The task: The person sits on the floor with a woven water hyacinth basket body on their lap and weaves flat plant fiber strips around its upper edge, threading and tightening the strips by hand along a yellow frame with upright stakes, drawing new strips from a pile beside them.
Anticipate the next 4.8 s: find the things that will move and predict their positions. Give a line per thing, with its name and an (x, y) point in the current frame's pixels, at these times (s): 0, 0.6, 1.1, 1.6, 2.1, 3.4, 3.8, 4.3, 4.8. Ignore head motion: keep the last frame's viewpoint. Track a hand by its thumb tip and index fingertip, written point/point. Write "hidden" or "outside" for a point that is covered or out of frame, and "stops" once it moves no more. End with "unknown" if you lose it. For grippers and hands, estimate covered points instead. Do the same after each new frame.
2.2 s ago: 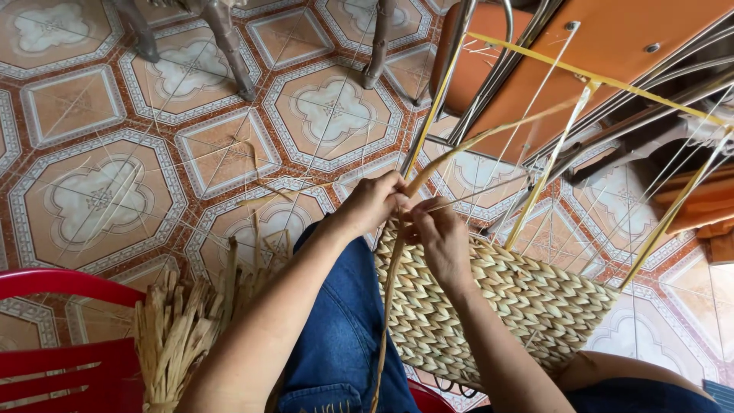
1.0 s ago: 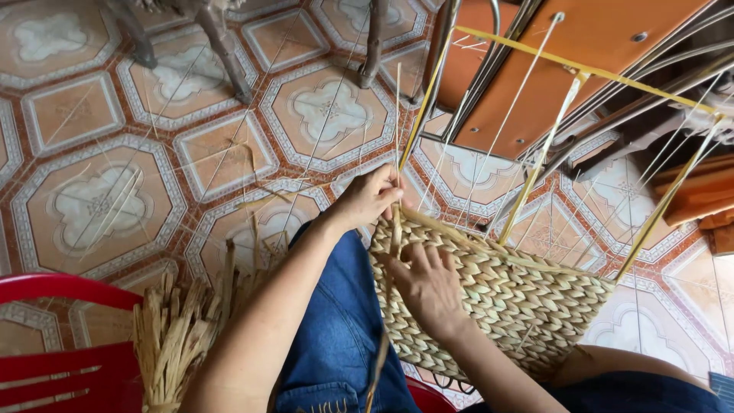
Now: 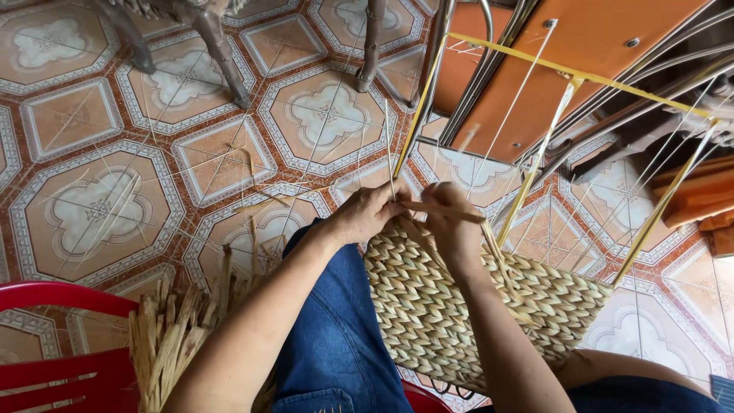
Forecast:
flat tan fiber strip: (434, 252) (460, 276) (434, 249) (513, 205) (503, 157) hidden hidden (458, 258) (445, 248)
flat tan fiber strip: (479, 220) (470, 241) (458, 239) (443, 233) (498, 272) (483, 197) (484, 198) (466, 234) (475, 240)
left hand: (406, 205)/(406, 199) (420, 208)/(422, 209) (415, 205)/(409, 200) (404, 196)/(402, 194) (403, 200)/(406, 193) (417, 207)/(414, 206) (415, 207)/(416, 204) (429, 213)/(430, 196) (425, 203)/(424, 198)
right hand: (427, 197)/(427, 197) (468, 246)/(479, 241) (435, 265)/(441, 255) (420, 265)/(412, 247) (416, 214)/(428, 206) (445, 232)/(446, 221) (438, 222)/(438, 220) (459, 241)/(473, 242) (453, 262)/(458, 263)

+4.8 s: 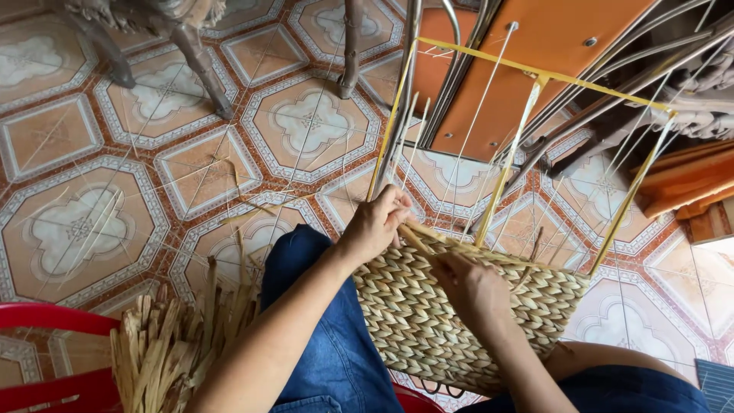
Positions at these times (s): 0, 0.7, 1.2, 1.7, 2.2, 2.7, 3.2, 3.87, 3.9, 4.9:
flat tan fiber strip: (429, 254) (463, 223) (460, 248) (458, 260) (455, 272) (453, 285) (468, 288) (472, 229) (521, 222) (476, 249)
flat tan fiber strip: (456, 244) (453, 265) (451, 280) (441, 255) (443, 229) (473, 245) (466, 248) hidden hidden (484, 295)
left hand: (407, 210)/(406, 206) (409, 216)/(409, 215) (423, 220)/(428, 222) (423, 226)/(419, 223) (423, 233)/(422, 226) (428, 228)/(430, 226) (431, 222)/(432, 221) (438, 231)/(433, 217) (438, 228)/(431, 216) (452, 233)/(457, 231)
right hand: (437, 267)/(443, 268) (428, 225)/(429, 226) (463, 255)/(477, 257) (447, 270)/(446, 261) (439, 230)/(442, 216) (453, 240)/(444, 231) (467, 254)/(479, 254) (473, 241)/(477, 235) (472, 237)/(476, 231) (481, 253)/(492, 252)

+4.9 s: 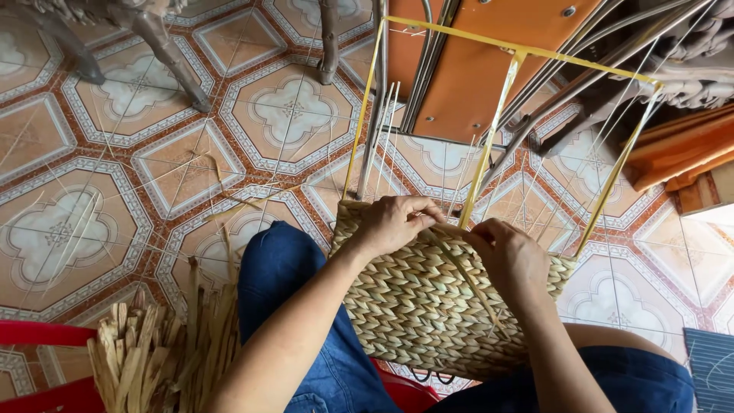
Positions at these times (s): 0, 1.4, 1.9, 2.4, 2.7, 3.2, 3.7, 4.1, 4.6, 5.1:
flat tan fiber strip: (461, 234) hidden (481, 278) (454, 282) (454, 282) (454, 282) (454, 282) (454, 282) (485, 282) (488, 287)
flat tan fiber strip: (470, 281) (501, 220) (469, 237) hidden hidden hidden hidden hidden hidden hidden
long tan fiber strip: hidden hidden hidden hidden hidden (204, 300) (201, 279) (305, 332) (459, 326) (596, 320)
left hand: (435, 219)/(440, 216) (434, 207)/(439, 218) (452, 209)/(453, 214) (204, 258)/(206, 245) (179, 306)/(178, 295) (213, 324)/(229, 294) (206, 271)/(207, 264) (433, 290)/(434, 279) (439, 238)/(434, 229) (444, 235)/(440, 231)
right hand: (467, 238)/(478, 236) (445, 227)/(452, 224) (477, 238)/(489, 241) (493, 250)/(500, 246) (508, 251)/(510, 251) (520, 259)/(517, 257) (508, 255)/(507, 250) (459, 291)/(458, 252) (654, 284)/(650, 270) (469, 244)/(471, 236)

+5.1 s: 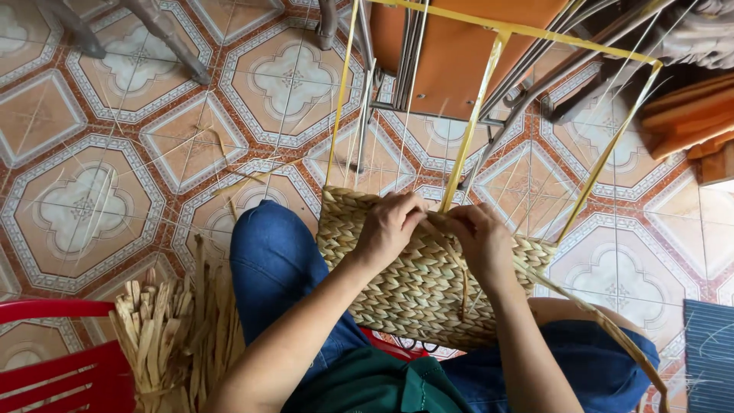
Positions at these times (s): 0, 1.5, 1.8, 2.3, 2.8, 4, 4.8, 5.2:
flat tan fiber strip: (461, 266) (489, 172) (450, 195) (442, 167) (443, 184) (523, 240) (469, 242) (482, 282)
long tan fiber strip: (568, 298) (581, 295) (570, 315) (565, 329) (569, 359) (574, 322) (588, 195) (549, 237)
left hand: (424, 214)/(419, 210) (434, 211)/(428, 210) (435, 206)/(437, 207) (438, 214)/(437, 217) (430, 213)/(430, 212) (431, 232)/(453, 219) (449, 222)/(455, 215) (456, 211)/(461, 221)
right hand: (449, 222)/(453, 214) (439, 202)/(440, 194) (462, 204)/(461, 185) (466, 211)/(464, 205) (454, 214)/(456, 217) (473, 239)/(481, 234) (478, 216)/(474, 206) (481, 232)/(483, 222)

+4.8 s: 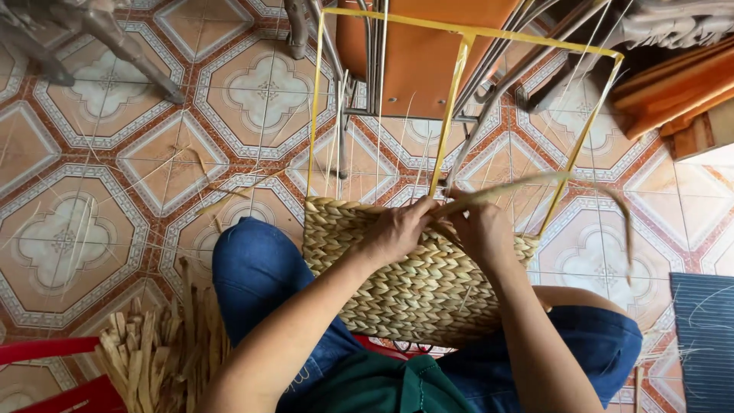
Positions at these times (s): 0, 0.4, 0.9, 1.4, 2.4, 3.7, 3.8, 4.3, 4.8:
flat tan fiber strip: (447, 235) (464, 273) (459, 276) (448, 233) (460, 244) (477, 256) (473, 249) (482, 259) (465, 242)
long tan fiber strip: (556, 177) (524, 222) (523, 249) (511, 243) (477, 234) (544, 205) (526, 194) (507, 242) (516, 247)
left hand: (427, 217)/(432, 209) (433, 205)/(439, 214) (441, 212)/(448, 212) (439, 218)/(444, 218) (440, 220)/(455, 216) (449, 220)/(450, 221) (450, 216)/(449, 212) (463, 217)/(463, 218) (458, 217)/(455, 213)
right hand: (454, 209)/(449, 199) (457, 224)/(459, 214) (493, 241)/(506, 239) (464, 241)/(468, 236) (469, 237)/(482, 227) (500, 206)/(496, 201) (512, 224)/(501, 225) (500, 243)/(509, 240) (472, 253)/(480, 246)

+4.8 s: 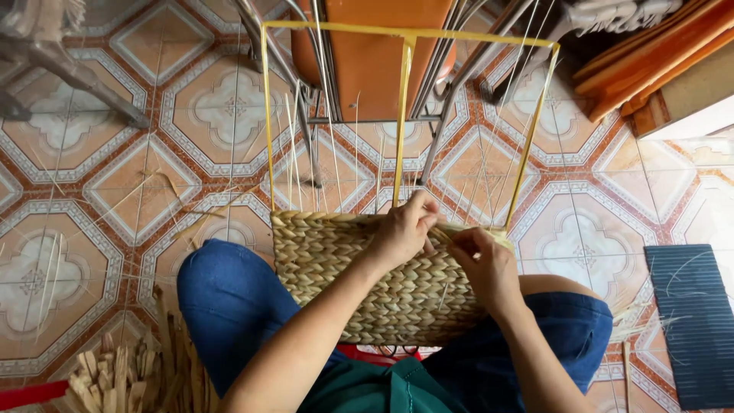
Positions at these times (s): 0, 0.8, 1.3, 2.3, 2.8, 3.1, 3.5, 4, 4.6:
woven basket body on yellow frame: (392, 229) (392, 227) (398, 227) (415, 220) (398, 234) (398, 234) (402, 229) (393, 231) (394, 232)
flat tan fiber strip: (445, 239) (480, 217) (463, 231) hidden hidden hidden hidden hidden hidden
long tan fiber strip: (495, 239) (474, 240) (461, 241) (485, 227) (475, 246) (477, 247) (481, 247) hidden hidden
long tan fiber strip: hidden hidden hidden (173, 312) (165, 258) (296, 315) (684, 251) (580, 283) (549, 265)
left hand: (436, 214)/(433, 210) (446, 207)/(455, 211) (460, 213)/(460, 214) (190, 299)/(168, 306) (165, 248)/(176, 248) (402, 270)/(401, 281) (446, 241)/(445, 233) (455, 231)/(456, 224) (451, 242)/(452, 242)
right hand: (452, 249)/(460, 241) (454, 233)/(458, 222) (475, 232)/(481, 230) (506, 229)/(516, 236) (497, 230)/(499, 222) (441, 264)/(430, 245) (616, 255)/(615, 240) (475, 238)/(479, 229) (461, 234)/(464, 222)

